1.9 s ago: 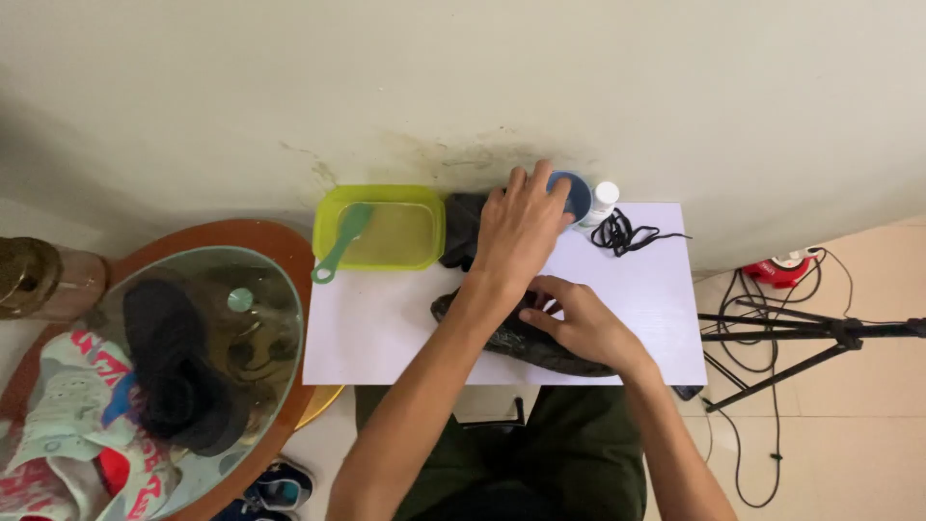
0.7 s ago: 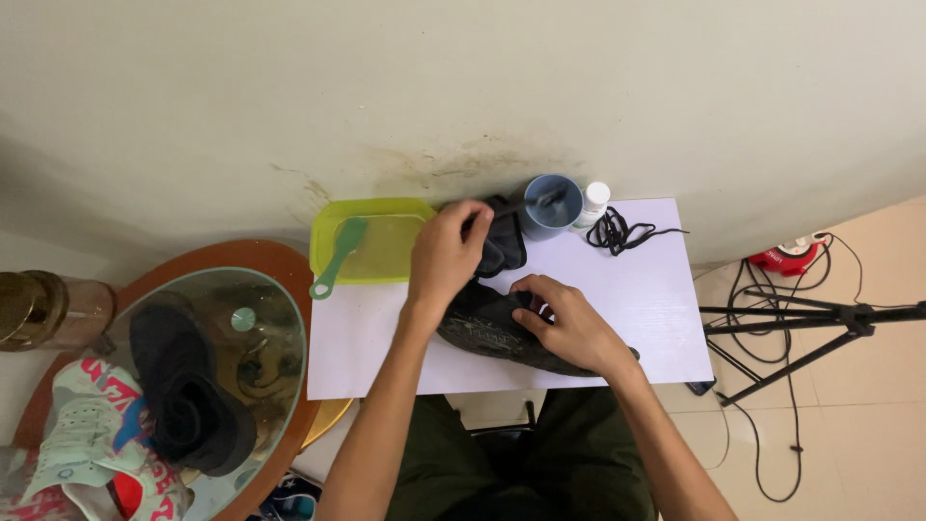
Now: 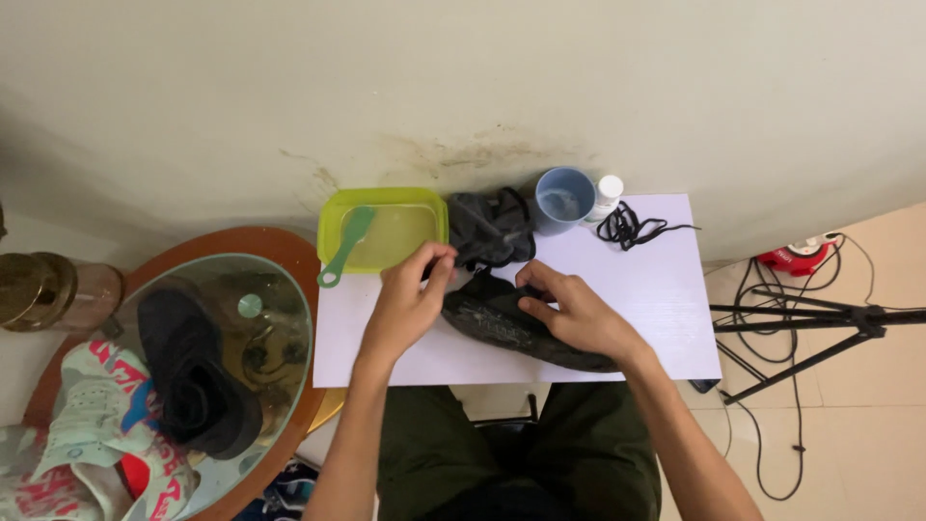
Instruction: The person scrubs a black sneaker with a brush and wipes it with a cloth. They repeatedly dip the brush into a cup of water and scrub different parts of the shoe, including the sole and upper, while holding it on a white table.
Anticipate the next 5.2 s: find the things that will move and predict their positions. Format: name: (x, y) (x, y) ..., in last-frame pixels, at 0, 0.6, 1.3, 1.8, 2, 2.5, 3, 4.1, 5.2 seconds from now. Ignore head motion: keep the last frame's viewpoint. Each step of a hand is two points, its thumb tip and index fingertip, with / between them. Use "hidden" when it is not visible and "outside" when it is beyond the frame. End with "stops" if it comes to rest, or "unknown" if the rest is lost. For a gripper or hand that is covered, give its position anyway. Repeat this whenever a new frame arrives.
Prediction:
black toothbrush: (451, 265) hidden hidden (479, 333) (451, 330) (453, 327) (423, 338) (409, 322) (470, 335)
left hand: (450, 260)/(452, 258) (467, 312)/(457, 319) (447, 302)/(441, 311) (473, 312)/(455, 333) (439, 307)/(426, 325) (441, 312)/(434, 321) (401, 317)/(394, 342) (392, 307)/(388, 326) (460, 317)/(448, 328)
right hand: (520, 305)/(522, 287) (502, 298)/(523, 314) (498, 295)/(520, 306) (495, 307)/(519, 320) (498, 302)/(521, 318) (496, 300)/(517, 317) (493, 289)/(512, 303) (493, 301)/(514, 313) (494, 299)/(514, 315)

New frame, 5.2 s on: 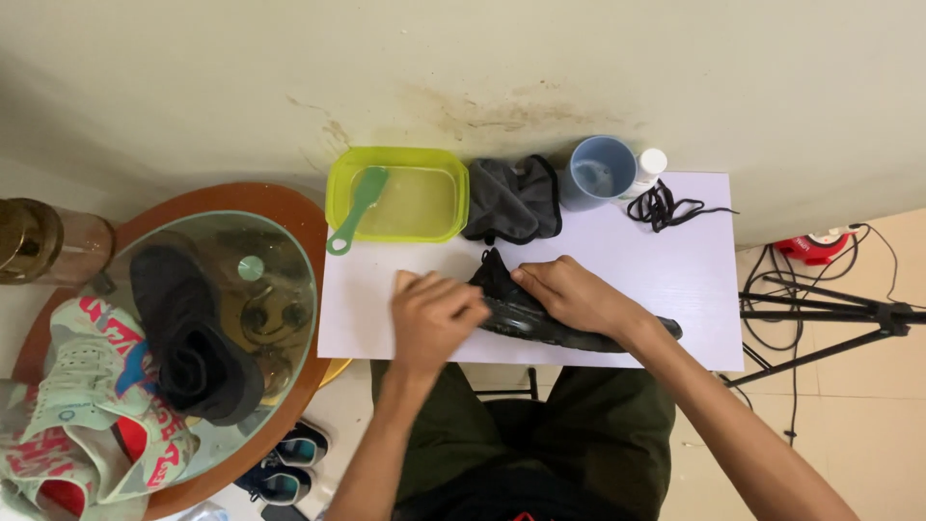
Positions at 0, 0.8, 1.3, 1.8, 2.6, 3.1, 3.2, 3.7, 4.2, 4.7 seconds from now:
black toothbrush: (489, 313) (439, 308) (419, 301) (423, 289) (445, 299) (415, 288) (419, 288) (441, 297) (462, 296) (473, 298)
left hand: (479, 292)/(466, 304) (415, 291)/(410, 310) (394, 297)/(400, 319) (409, 274)/(408, 288) (424, 280)/(421, 288) (397, 269)/(391, 286) (403, 268)/(398, 286) (422, 278)/(418, 288) (448, 281)/(443, 292) (461, 284)/(458, 292)
right hand: (516, 276)/(534, 293) (520, 263)/(537, 279) (524, 261)/(548, 276) (527, 259)/(551, 275) (524, 260)/(550, 279) (524, 262)/(547, 280) (524, 262)/(546, 279) (525, 261)/(544, 276) stops

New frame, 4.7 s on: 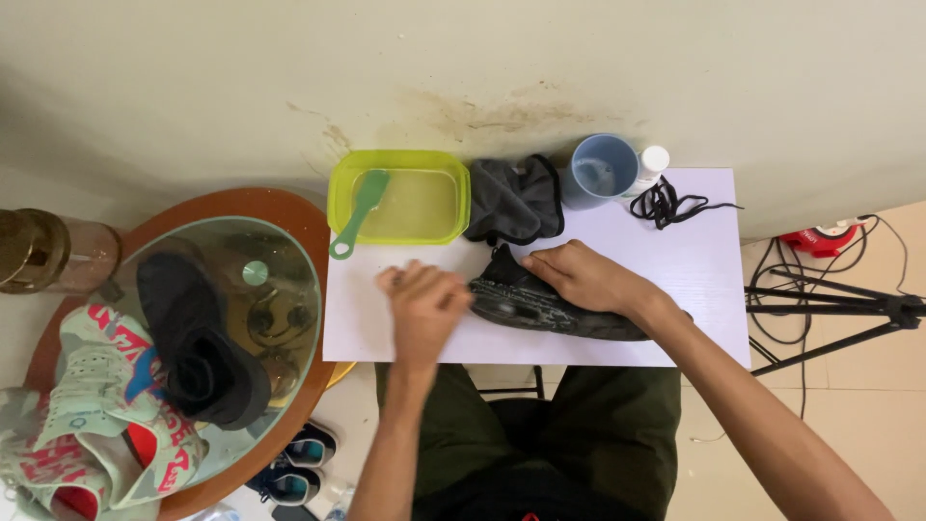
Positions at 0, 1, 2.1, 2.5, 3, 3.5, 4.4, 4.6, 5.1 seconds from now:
black toothbrush: (475, 300) hidden (471, 291) (466, 291) (442, 282) (445, 296) (423, 295) (451, 301) (428, 284)
left hand: (462, 285)/(459, 293) (518, 286)/(503, 293) (471, 273)/(461, 280) (469, 274)/(460, 282) (427, 264)/(415, 285) (426, 278)/(419, 300) (402, 280)/(401, 301) (430, 287)/(428, 305) (403, 270)/(400, 295)

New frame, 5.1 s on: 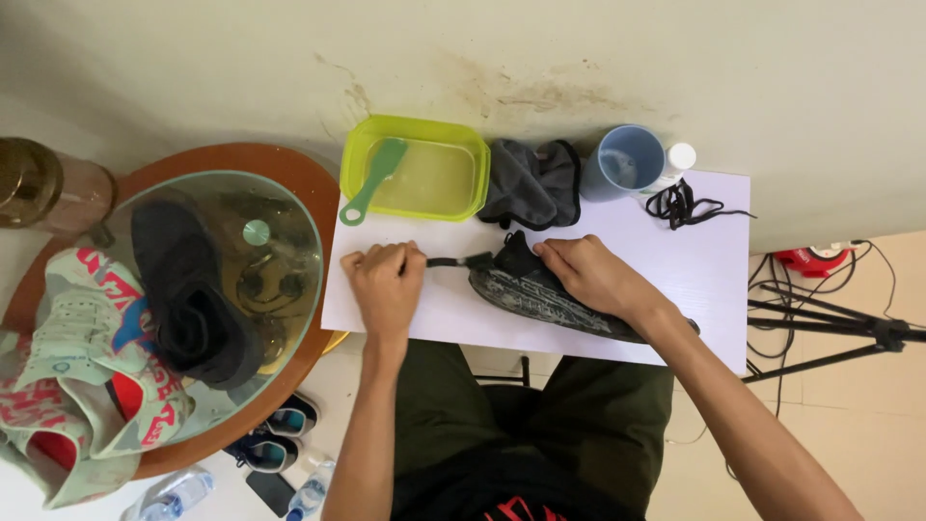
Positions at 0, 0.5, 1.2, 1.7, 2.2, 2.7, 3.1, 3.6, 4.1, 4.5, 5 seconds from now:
black sneaker without laces: (564, 301) (564, 303) (566, 305) (571, 306) (575, 305) (563, 297) (565, 298) (565, 304) (603, 315) (600, 316) (576, 308)
black toothbrush: (438, 262) (441, 261) (484, 273) (581, 167) (592, 165) (600, 163) stops
dark gray cloth: (532, 184) (532, 184) (532, 184) (532, 184) (532, 184) (551, 182) (544, 203) (533, 244) (563, 295) (563, 297) (519, 283)
left hand: (414, 244)/(409, 270) (420, 245)/(413, 268) (472, 249)/(468, 256) (563, 159)/(546, 161) (607, 156)/(610, 137) (536, 184)/(551, 139) (520, 208)/(543, 175) (503, 241)/(531, 209) (558, 340)/(594, 276) (567, 342)/(587, 293) (517, 317)/(536, 281)
right hand: (540, 250)/(543, 259) (538, 254)/(546, 266) (539, 253)/(539, 260) (535, 251)/(536, 260) (541, 256)/(526, 238) (534, 246)/(527, 251) (536, 248)/(530, 251) (550, 264)/(540, 263) (541, 262)/(528, 256) (538, 271)/(542, 269) (534, 247)/(530, 259)

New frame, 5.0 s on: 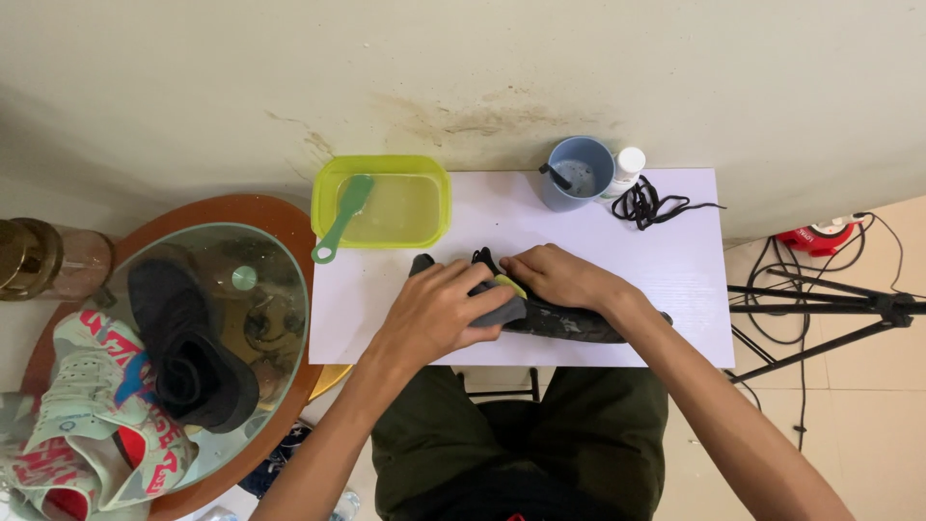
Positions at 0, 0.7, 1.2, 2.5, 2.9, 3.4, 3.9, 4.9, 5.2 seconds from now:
black sneaker without laces: (557, 318) (548, 317) (545, 317) (552, 320) (549, 318) (548, 318) (560, 328) (539, 325) (537, 327)
dark gray cloth: (488, 301) (445, 300) (428, 294) (490, 306) (449, 302) (432, 299) (493, 320) (494, 199) (510, 209)
left hand: (493, 334)/(505, 298) (455, 316)/(455, 282) (439, 308)/(438, 273) (498, 337)/(513, 306) (458, 327)/(468, 297) (444, 322)/(450, 291) (503, 351)/(527, 329) (504, 163)/(488, 127) (526, 216)/(518, 164)
right hand: (507, 263)/(508, 275) (493, 274)/(519, 293) (496, 272)/(531, 297) (505, 265)/(526, 295) (498, 265)/(542, 293) (497, 267)/(538, 297) (501, 269)/(528, 301) (496, 283)/(527, 303) (496, 288)/(529, 307)

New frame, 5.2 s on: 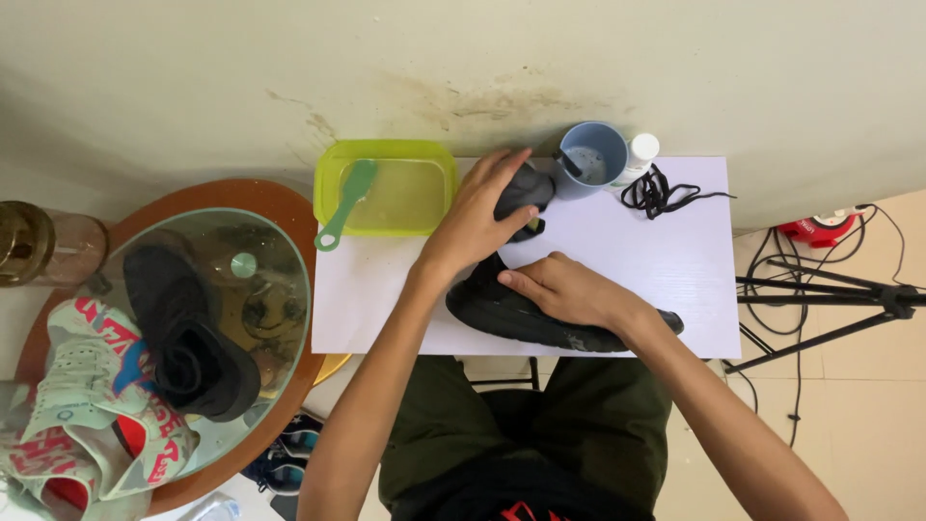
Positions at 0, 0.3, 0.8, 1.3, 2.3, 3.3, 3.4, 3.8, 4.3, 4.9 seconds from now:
black sneaker without laces: (544, 318) (543, 321) (515, 326) (501, 328) (485, 315) stops
black toothbrush: (569, 162) (569, 162) (569, 162) (562, 161) (549, 159) (433, 339) (453, 340) (436, 326) (429, 331) (439, 339)
left hand: (535, 204)/(528, 150) (521, 264)/(520, 242) (479, 275)/(471, 267) (572, 171)/(572, 163) (515, 173)/(522, 160) (413, 324)/(393, 344) (426, 326)/(411, 347) (405, 309)/(392, 337) (415, 321)/(404, 333) (413, 322)/(402, 344)
right hand: (503, 278)/(536, 298) (519, 281)/(528, 295) (496, 311)/(490, 293) (492, 314)/(478, 294) (470, 295)/(480, 289) (466, 304)/(492, 293) (467, 304)/(491, 295) (470, 305)/(491, 297) (470, 302)/(489, 295) (471, 296)/(495, 293)

